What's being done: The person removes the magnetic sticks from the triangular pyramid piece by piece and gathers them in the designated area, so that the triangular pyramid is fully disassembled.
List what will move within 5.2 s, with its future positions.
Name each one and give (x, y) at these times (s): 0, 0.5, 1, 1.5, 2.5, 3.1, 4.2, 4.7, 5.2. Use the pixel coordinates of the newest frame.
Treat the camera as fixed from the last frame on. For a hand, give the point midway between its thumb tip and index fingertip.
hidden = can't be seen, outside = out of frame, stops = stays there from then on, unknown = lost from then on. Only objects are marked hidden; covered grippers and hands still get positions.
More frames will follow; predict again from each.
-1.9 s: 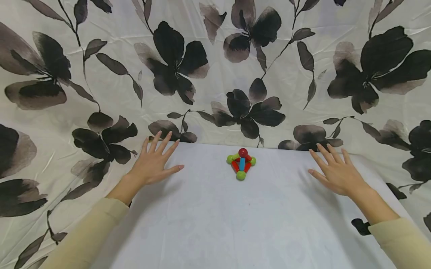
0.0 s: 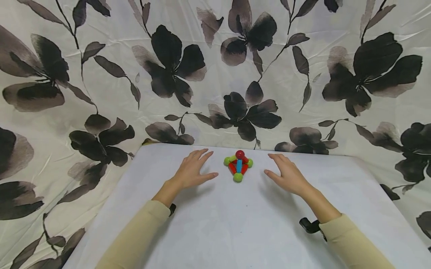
yellow-green magnetic stick: (232, 158) (232, 158) (232, 158) (232, 161) (231, 162) (231, 162) (228, 162) (226, 162) (221, 161)
left hand: (209, 162) (219, 161) (227, 159) (228, 161) (228, 162) (228, 162) (225, 164) (222, 164) (217, 163)
right hand: (260, 162) (247, 160) (234, 155) (234, 156) (232, 157) (232, 157) (246, 158) (253, 162) (254, 167)

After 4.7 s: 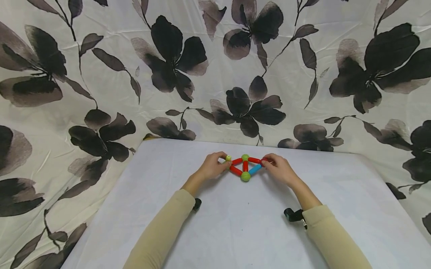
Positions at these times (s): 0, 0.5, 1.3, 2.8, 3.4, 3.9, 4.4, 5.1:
yellow-green magnetic stick: (228, 159) (222, 158) (216, 163) (216, 164) (216, 165) (215, 165) (215, 164) (201, 162)
left hand: (224, 160) (219, 159) (211, 163) (211, 163) (210, 164) (209, 163) (208, 163) (196, 161)
right hand: (256, 159) (257, 164) (256, 165) (221, 165) stops

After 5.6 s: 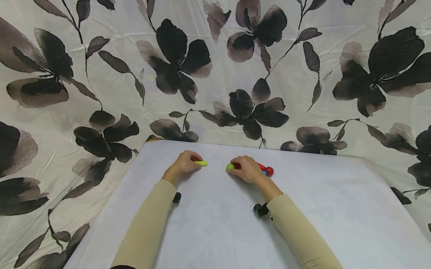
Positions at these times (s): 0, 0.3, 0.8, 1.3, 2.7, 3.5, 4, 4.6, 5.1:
left hand: (196, 163) (196, 163) (194, 162) (194, 161) (227, 167) stops

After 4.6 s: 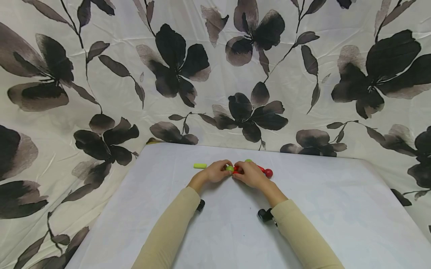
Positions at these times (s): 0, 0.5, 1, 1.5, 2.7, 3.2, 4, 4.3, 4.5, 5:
green magnetic ball: (230, 170) (228, 168) (231, 161) (234, 155) stops
red magnetic stick: (236, 173) (236, 173) (236, 175) (237, 177) (240, 178) (241, 178) (241, 178) (240, 181) stops
left hand: (226, 169) (224, 167) (226, 160) (228, 154) (227, 152) (225, 151) (234, 177) (234, 181) stops
right hand: (227, 171) (227, 171) (228, 172) (230, 175) (242, 179) (243, 180) (243, 182) stops

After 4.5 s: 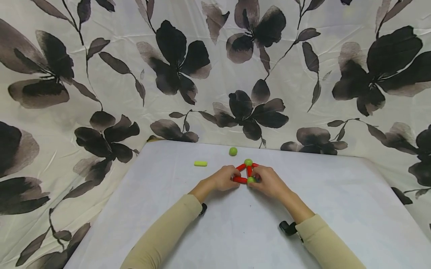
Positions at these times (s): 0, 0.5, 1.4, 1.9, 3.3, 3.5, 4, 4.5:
red magnetic stick: (240, 180) (240, 181) (241, 182) (239, 181) (208, 177) (204, 175) (197, 171) (197, 171)
left hand: (233, 180) (233, 181) (234, 183) (232, 183) (202, 179) (198, 177) (190, 172) (190, 171)

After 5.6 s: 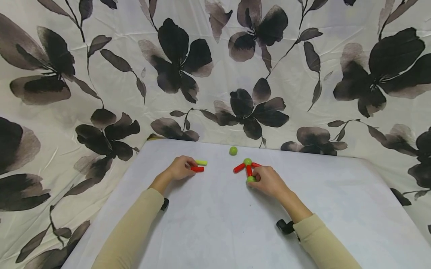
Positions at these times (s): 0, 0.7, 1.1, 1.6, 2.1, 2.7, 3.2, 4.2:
left hand: (190, 169) (188, 168) (194, 171) (219, 170) (230, 169) stops
right hand: (244, 181) (244, 182) (247, 178) (249, 164) (242, 160) stops

